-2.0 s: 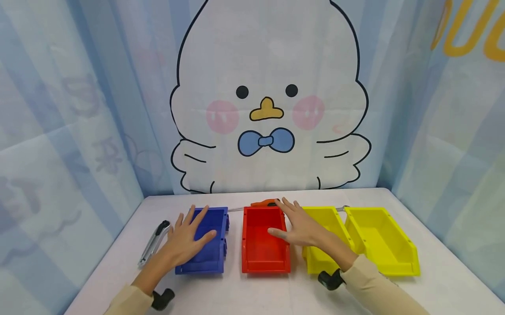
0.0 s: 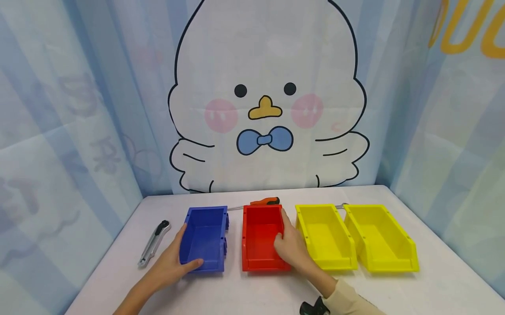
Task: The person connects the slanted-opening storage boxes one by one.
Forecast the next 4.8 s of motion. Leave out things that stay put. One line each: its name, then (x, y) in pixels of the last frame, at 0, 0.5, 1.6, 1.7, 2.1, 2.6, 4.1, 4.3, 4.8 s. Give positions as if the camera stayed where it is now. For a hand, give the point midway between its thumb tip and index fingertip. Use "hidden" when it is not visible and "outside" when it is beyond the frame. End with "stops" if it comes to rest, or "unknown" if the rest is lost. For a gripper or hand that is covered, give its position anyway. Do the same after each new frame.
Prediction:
red storage bin: (265, 238) (265, 238) (258, 224) (256, 223) (252, 220) (252, 222) stops
right hand: (281, 221) (281, 220) (276, 203) (274, 202) (271, 201) (271, 203) stops

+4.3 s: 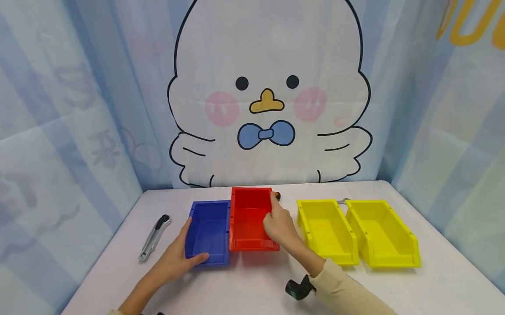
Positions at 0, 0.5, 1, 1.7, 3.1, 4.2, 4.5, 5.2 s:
right hand: (273, 200) (271, 202) (270, 206) (267, 204) (231, 200) stops

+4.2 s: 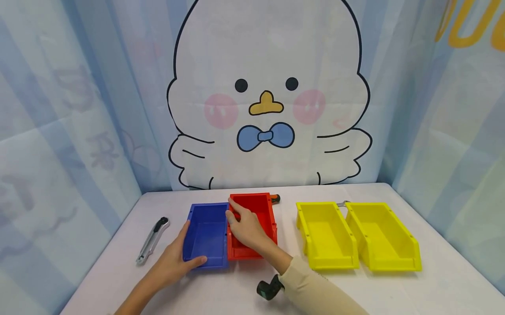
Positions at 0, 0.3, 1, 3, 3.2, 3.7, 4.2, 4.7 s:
right hand: (229, 203) (229, 204) (229, 206) (230, 211) (230, 211) (230, 211) (244, 210) (313, 201)

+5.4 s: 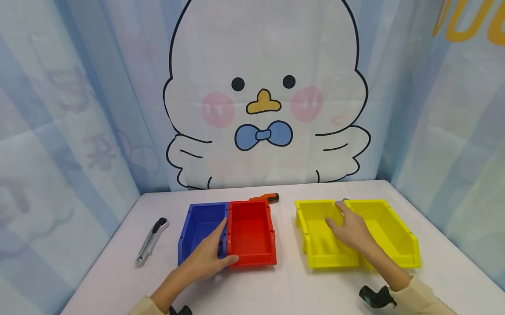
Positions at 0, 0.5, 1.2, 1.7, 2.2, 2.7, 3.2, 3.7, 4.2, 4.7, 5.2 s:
yellow storage bin: (326, 234) (326, 234) (319, 231) (306, 222) (300, 218) stops
right hand: (332, 211) (337, 215) (333, 212) (320, 203) (315, 201) (313, 200) (312, 199) (312, 200) (311, 200) (312, 201) (307, 194)

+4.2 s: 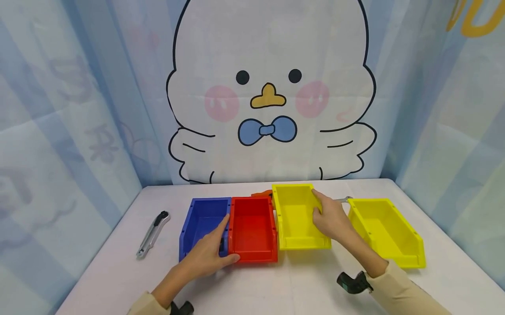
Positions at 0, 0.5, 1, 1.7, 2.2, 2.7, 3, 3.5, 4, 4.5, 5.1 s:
right hand: (315, 198) (315, 198) (311, 191) (278, 194) (276, 196) (274, 197) (274, 197) (274, 198) (274, 203) stops

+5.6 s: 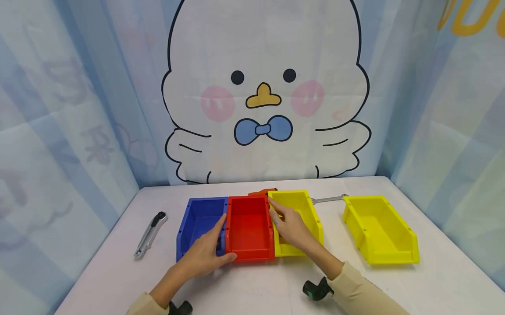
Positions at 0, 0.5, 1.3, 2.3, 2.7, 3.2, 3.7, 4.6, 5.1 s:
left hand: (233, 234) (233, 234) (233, 234) (234, 233) (236, 232) (257, 224) (277, 229) stops
right hand: (270, 204) (270, 205) (270, 206) (270, 207) (271, 207) (313, 200) (380, 205) (394, 215) (393, 213)

